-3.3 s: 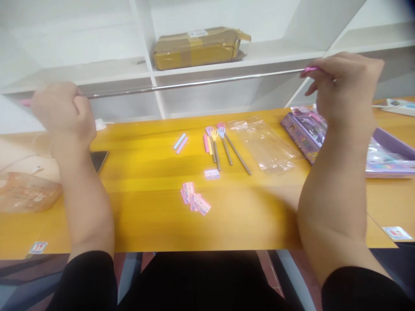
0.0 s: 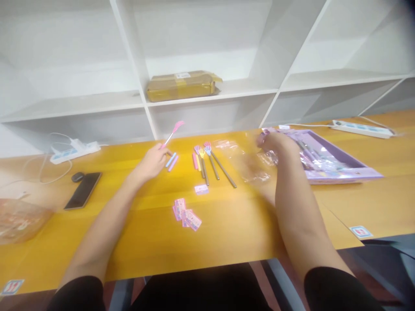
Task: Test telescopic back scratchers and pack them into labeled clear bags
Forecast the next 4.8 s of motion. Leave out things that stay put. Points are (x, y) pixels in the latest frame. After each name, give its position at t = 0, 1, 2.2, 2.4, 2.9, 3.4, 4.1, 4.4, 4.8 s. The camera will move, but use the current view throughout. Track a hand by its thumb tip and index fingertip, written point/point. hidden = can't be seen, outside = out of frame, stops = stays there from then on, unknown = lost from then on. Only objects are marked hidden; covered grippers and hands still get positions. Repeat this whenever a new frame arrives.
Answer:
pink telescopic back scratcher: (169, 140) (185, 163) (221, 140) (224, 139) (205, 163) (204, 156) (205, 155) (204, 156) (200, 154)
clear plastic bag: hidden (181, 142) (176, 147) (155, 139) (149, 140) (154, 140) (157, 140) (158, 141) (165, 140)

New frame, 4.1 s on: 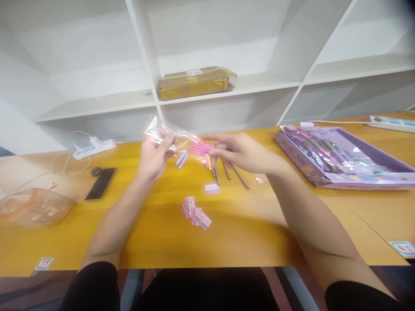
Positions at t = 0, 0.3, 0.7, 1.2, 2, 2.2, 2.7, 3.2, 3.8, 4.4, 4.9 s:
pink telescopic back scratcher: (217, 153) (216, 153) (212, 152) (186, 135) (173, 136) (174, 137) (169, 141) (164, 130) (177, 134) (173, 132) (162, 140)
clear plastic bag: (169, 136) (170, 138) (177, 137) (153, 126) (142, 131) (154, 132) (166, 139) (163, 129) (173, 127) (166, 122) (137, 111)
left hand: (176, 132)/(172, 140) (178, 134)/(173, 142) (195, 147)/(189, 145) (163, 126)/(156, 127) (175, 132)/(173, 134) (181, 135)/(179, 138) (199, 150)/(200, 154) (188, 144)/(186, 147) (196, 155)/(196, 161) (201, 165)/(198, 164) (198, 176)/(202, 178)
right hand: (205, 153)/(197, 141) (205, 153)/(196, 141) (202, 153)/(194, 137) (205, 144)/(214, 156) (205, 143)/(208, 142) (205, 144)/(213, 145) (195, 159)/(208, 147) (200, 166)/(201, 161) (194, 161)/(199, 160) (191, 159)/(203, 158) (193, 166)/(204, 175)

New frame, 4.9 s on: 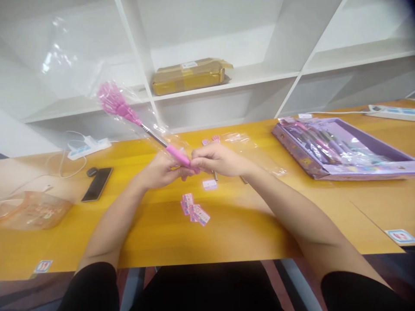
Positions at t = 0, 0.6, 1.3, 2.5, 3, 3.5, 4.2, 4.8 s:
pink telescopic back scratcher: (154, 137) (173, 119) (185, 124) (180, 163) (179, 165) (183, 168) (191, 169) (187, 170)
clear plastic bag: (126, 108) (160, 87) (180, 102) (178, 156) (177, 156) (182, 157) (189, 163) (185, 163)
lilac label card: (209, 184) (209, 184) (209, 184) (209, 186) (211, 186) (201, 158) (203, 142) (200, 142)
left hand: (194, 173)/(198, 175) (192, 167)/(193, 174) (190, 165)/(190, 171) (173, 135)/(167, 132) (170, 134)/(168, 140) (177, 138)/(175, 149) (189, 160)/(188, 154) (181, 144)/(188, 151)
right hand: (188, 164)/(200, 173) (195, 162)/(200, 171) (193, 161)/(193, 167) (213, 196)/(211, 186) (207, 195)/(214, 189) (199, 160)/(201, 164) (200, 143)/(197, 150) (207, 144)/(196, 147)

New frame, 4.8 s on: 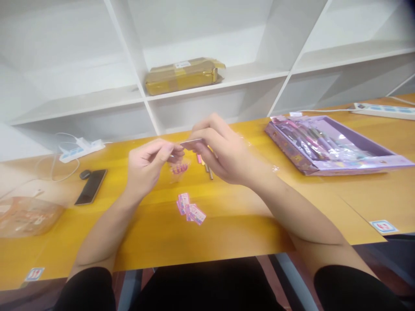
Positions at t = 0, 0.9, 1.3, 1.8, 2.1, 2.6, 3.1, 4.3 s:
lilac label card: (191, 143) (181, 154) (179, 161) (174, 160) (179, 159) (180, 145) (177, 148) (176, 141)
left hand: (173, 144)/(181, 151) (174, 143)/(182, 158) (173, 143)/(183, 154) (167, 136)/(183, 143) (172, 141)/(187, 146) (185, 156)/(187, 148) (181, 149)/(182, 148) (173, 143)/(174, 138)
right hand: (199, 144)/(188, 147) (190, 151)/(181, 148) (187, 159)/(177, 160) (180, 163)/(175, 155) (185, 152)/(178, 141) (192, 144)/(183, 146) (184, 150)/(184, 147) (180, 164)/(181, 153)

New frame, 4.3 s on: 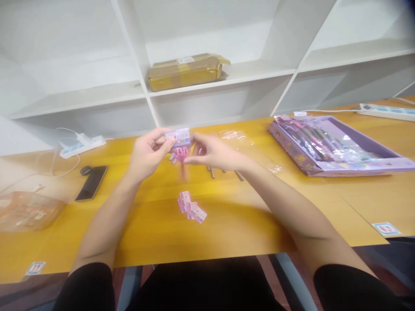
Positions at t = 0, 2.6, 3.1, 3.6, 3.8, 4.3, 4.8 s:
blue handle grip: hidden (175, 153) (167, 152) (160, 130) (163, 129) (169, 133) (168, 132)
blue-headed metal back scratcher: hidden (218, 155) (220, 152) (233, 131) (244, 114) (244, 99) (240, 101)
left hand: (176, 140)/(177, 135) (172, 155)/(174, 153) (162, 155)/(163, 157) (150, 134)/(149, 142) (153, 135)/(156, 140) (155, 139)/(157, 145) (156, 137)/(160, 139)
right hand: (182, 162)/(183, 151) (232, 134)/(233, 137) (220, 152)/(221, 151) unknown

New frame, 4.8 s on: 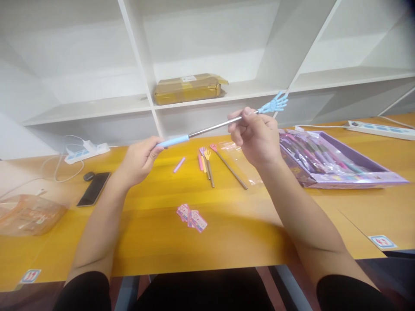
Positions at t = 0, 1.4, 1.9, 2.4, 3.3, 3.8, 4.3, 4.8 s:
blue handle grip: (173, 142) (164, 137) (158, 139) (169, 145) (176, 149) (179, 149) (181, 151) (184, 154)
blue-headed metal back scratcher: (238, 119) (224, 121) (214, 133) (216, 137) (212, 144) (213, 145) (213, 147) (213, 149)
left hand: (163, 146)/(165, 148) (153, 140)/(157, 144) (151, 140)/(152, 145) (162, 147)/(161, 151) (169, 151)/(167, 154) (171, 151)/(170, 154) (175, 154)/(175, 155) (177, 157)/(177, 159)
right hand: (246, 101)/(228, 122) (235, 108)/(236, 102) (236, 113)/(234, 126) (230, 119)/(230, 132) (220, 132)/(218, 143) (218, 134)/(216, 145) (216, 136)/(215, 147) (216, 135)/(215, 149)

